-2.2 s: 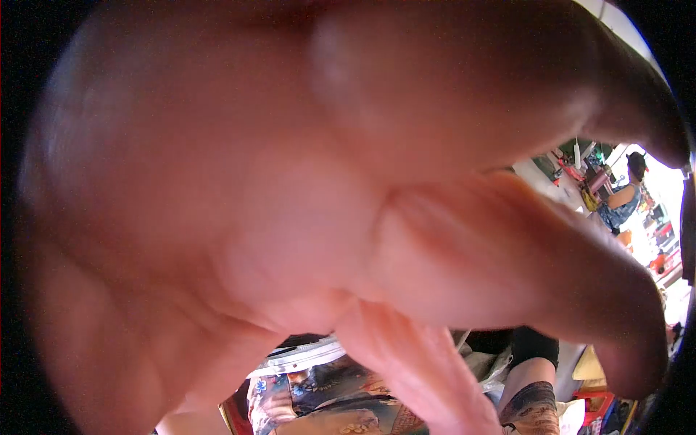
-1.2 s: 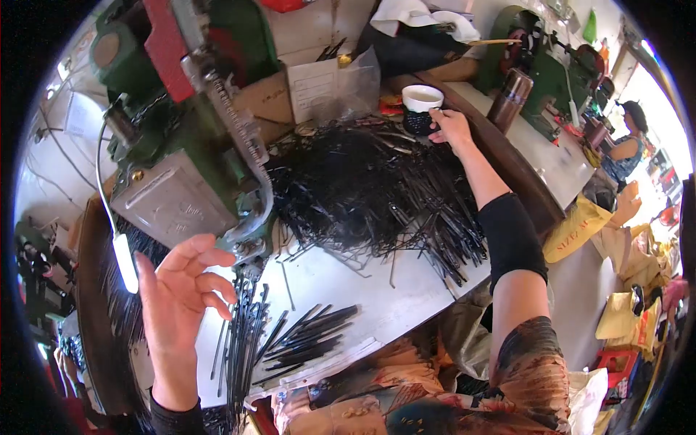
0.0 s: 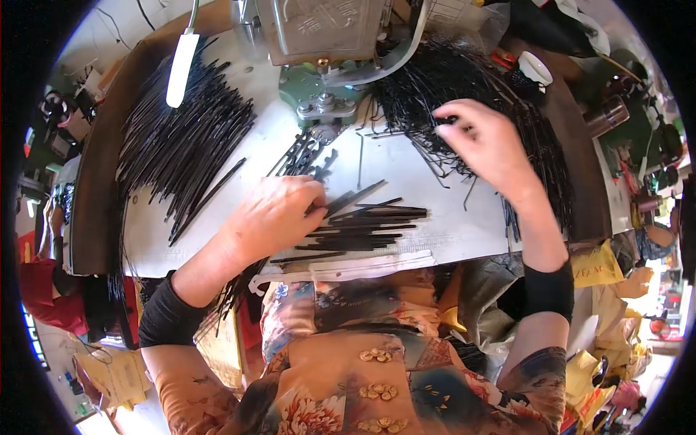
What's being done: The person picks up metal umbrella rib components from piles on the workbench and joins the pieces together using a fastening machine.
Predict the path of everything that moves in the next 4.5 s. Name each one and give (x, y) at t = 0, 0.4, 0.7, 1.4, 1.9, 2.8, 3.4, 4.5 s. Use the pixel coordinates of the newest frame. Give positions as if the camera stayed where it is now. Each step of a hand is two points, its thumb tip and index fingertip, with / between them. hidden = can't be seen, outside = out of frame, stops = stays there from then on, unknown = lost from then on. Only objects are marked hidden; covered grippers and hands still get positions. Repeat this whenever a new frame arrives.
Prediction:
short black metal strut: (350, 199) (320, 200) (331, 191) (327, 159) (294, 133) (301, 115) (301, 111) (298, 121)
thin hooked wire: hidden (371, 135) (372, 135) (403, 143) (344, 129) (346, 108) (345, 107) (344, 116)
left hand: (319, 212)/(316, 204) (313, 203)/(308, 201) (321, 190)/(318, 189) (322, 165)/(321, 158) (297, 123)/(298, 134) (306, 100)/(309, 110) (304, 99)/(310, 109) (301, 106)/(312, 112)
right hand: (446, 128)/(445, 114) (385, 125)/(381, 115) (383, 120)/(381, 112) (415, 148)/(417, 145) (352, 137)/(350, 137) (359, 119)/(356, 118) (359, 117)/(356, 117) (369, 113)/(363, 106)

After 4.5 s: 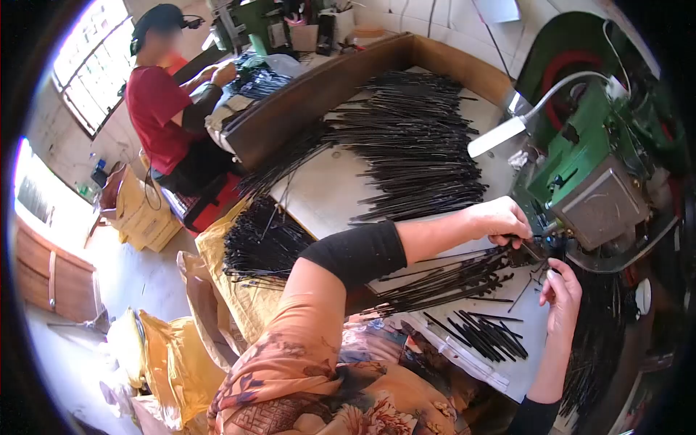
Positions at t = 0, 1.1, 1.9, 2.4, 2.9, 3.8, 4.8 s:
short black metal strut: (518, 239) (548, 300) (543, 304) (527, 314) (525, 311) (532, 307) (551, 259)
thin hooked wire: (541, 261) (555, 260) (550, 266) (532, 268) (527, 275) (535, 265) (542, 261)
black metal channel rib: (422, 226) (422, 226) (425, 221) (492, 248) (511, 253) (508, 249) (517, 255)
left hand: (530, 235)/(528, 241) (468, 191)/(469, 185) (455, 221)/(451, 213) (522, 234)/(520, 230) (538, 239)/(537, 236) (540, 235)/(526, 243) (528, 263)/(517, 263)
right hand: (553, 271)/(551, 261) (571, 266)/(561, 258) (566, 265)/(555, 258) (531, 270)/(522, 259) (530, 268)/(521, 260) (536, 264)/(525, 256) (552, 264)/(543, 255)

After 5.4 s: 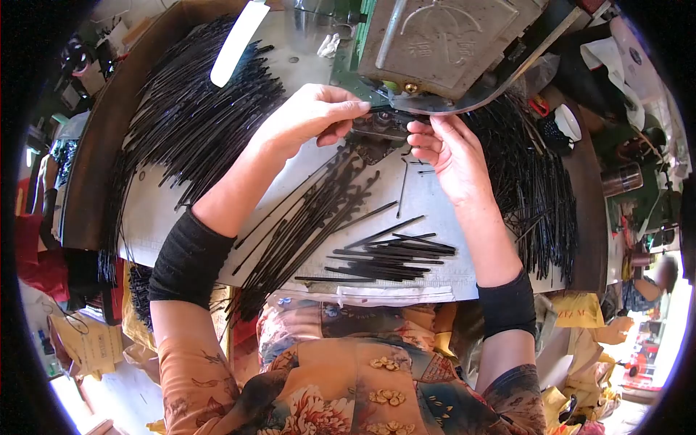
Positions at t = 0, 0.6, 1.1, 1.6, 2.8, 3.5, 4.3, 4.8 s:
short black metal strut: (413, 115) (409, 118) (406, 166) (413, 211) (408, 226) (405, 223) (420, 219) (422, 218)
black metal channel rib: (375, 111) (381, 112) (388, 162) (399, 179) (399, 193) (400, 187) (411, 184) (412, 183)
long thin black rib with joint: hidden hidden (294, 203) (294, 189) (309, 180) (322, 174) (308, 173) (309, 172)
left hand: (369, 106)/(359, 121) (373, 105)/(365, 120) (374, 153)/(362, 162) (338, 152)/(332, 143) (366, 124)/(377, 119) (375, 113)/(382, 107) stops
right hand: (438, 117)/(425, 113) (439, 119)/(424, 112) (392, 165)/(394, 151) (393, 179)/(381, 168) (392, 182)/(380, 174) (394, 161)/(380, 158) (401, 159)/(385, 156) (403, 161)/(387, 157)

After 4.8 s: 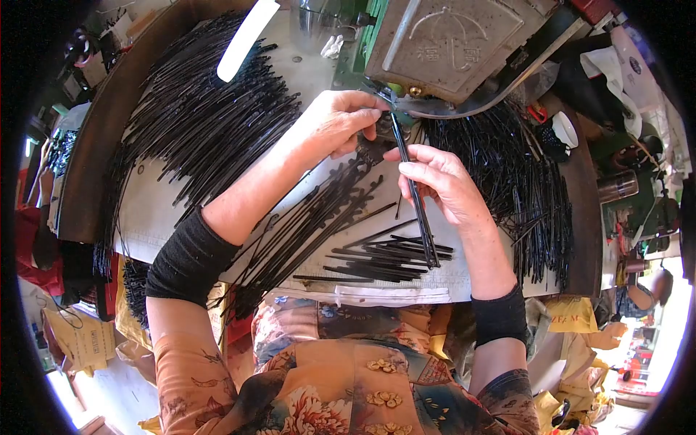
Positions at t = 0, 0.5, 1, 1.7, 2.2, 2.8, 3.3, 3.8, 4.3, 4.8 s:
short black metal strut: (422, 220) (422, 220) (415, 224) (410, 222) (409, 219) (405, 215) (403, 212) (402, 217) (407, 217) (444, 229)
black metal channel rib: (412, 185) (412, 185) (408, 190) (393, 192) (392, 191) (390, 188) (387, 186) (386, 189) (394, 187) (434, 195)
long thin black rib with joint: (311, 171) (310, 170) (312, 168) (347, 195) (347, 191) (348, 191) (349, 190) (346, 189) (350, 188) (417, 226)
left hand: (378, 111)/(385, 110) (378, 113)/(386, 108) (377, 112)/(373, 121) (386, 120)/(383, 131) (385, 116)/(385, 129) (386, 116)/(379, 137) (388, 116)/(378, 140) (389, 116)/(376, 141) (391, 113)/(381, 136) (399, 142)/(390, 156)
right hand: (405, 162)/(388, 159) (405, 161)/(388, 158) (403, 164)/(386, 161) (397, 150)/(390, 148) (397, 148)/(390, 147) (393, 144)/(386, 144) (391, 145)/(385, 147) (390, 144)/(386, 149) (395, 140)/(387, 148) (424, 164)/(423, 183)

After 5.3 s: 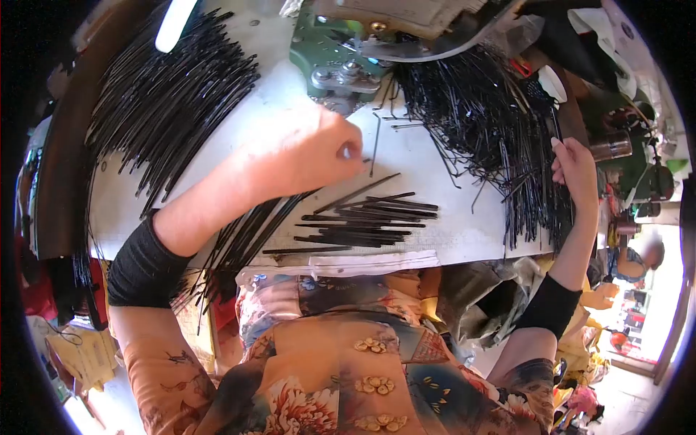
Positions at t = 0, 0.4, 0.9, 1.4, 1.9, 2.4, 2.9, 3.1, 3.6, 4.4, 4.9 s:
short black metal strut: (350, 166) (358, 169) (353, 157) (339, 112) (332, 98) (330, 81) (331, 88) (330, 87) (327, 74) (328, 72) (339, 73)
thin hooked wire: hidden (413, 125) (408, 124) (382, 101) (364, 100) (358, 103) (358, 88) (358, 87) (360, 71) (361, 76) (371, 85)
left hand: (352, 161)/(345, 152) (350, 168)/(342, 162) (350, 160)/(352, 149) (343, 99)/(342, 101) (331, 95)/(343, 92) (333, 99)/(331, 111) (335, 95)/(333, 118) (333, 93)/(331, 115) (328, 74)/(333, 93) (326, 70)/(330, 92) (326, 74)/(326, 93)
right hand: (553, 141)/(556, 151) (483, 136)/(485, 121) (416, 127)/(415, 125) (381, 110)/(383, 102) (372, 115)/(364, 111) (370, 105)/(357, 105) (367, 99)/(354, 100) (370, 98)/(353, 99) (373, 82)/(357, 84) (374, 87)/(355, 85) (383, 94)/(369, 93)

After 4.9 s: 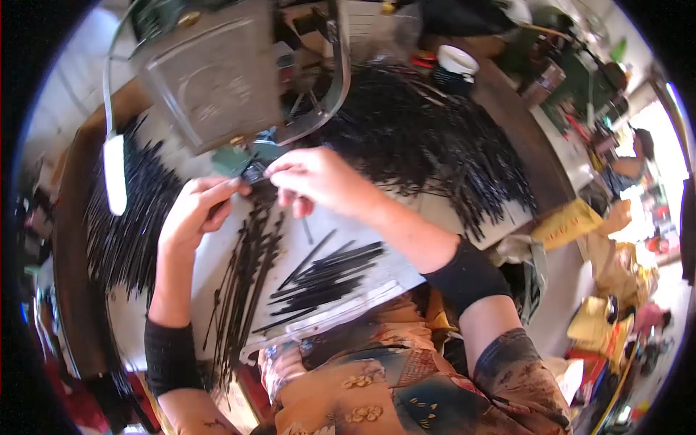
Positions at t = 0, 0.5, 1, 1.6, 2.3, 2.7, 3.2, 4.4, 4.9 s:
short black metal strut: (239, 179) (238, 177) (239, 176) (238, 178) (238, 177) (238, 177) (235, 182) (315, 215) (311, 240)
thin hooked wire: (264, 178) (273, 184) (272, 184) (274, 186) (274, 189) (272, 188) (265, 180) (283, 182) (263, 205)
black metal channel rib: hidden hidden hidden hidden hidden hidden hidden (169, 245) (193, 235)
bunch of assembled black ribs: (486, 176) (482, 182) (472, 181) (475, 172) (478, 167) (490, 151) (481, 149) (426, 189) (426, 189)
left hand: (234, 183)/(243, 195) (232, 178)/(241, 192) (233, 178)/(241, 191) (233, 179)/(242, 191) (232, 180)/(242, 190) (233, 178)/(242, 191) (233, 183)/(244, 191) (193, 219)/(190, 215) (201, 210)/(199, 203)
right hand: (276, 180)/(271, 180) (462, 144)/(474, 127) (481, 166)/(476, 146) (453, 187)/(460, 181) (461, 163)/(468, 145) (477, 160)/(479, 141) (465, 152)/(470, 135) (296, 162)/(287, 165) (263, 215)/(259, 214)

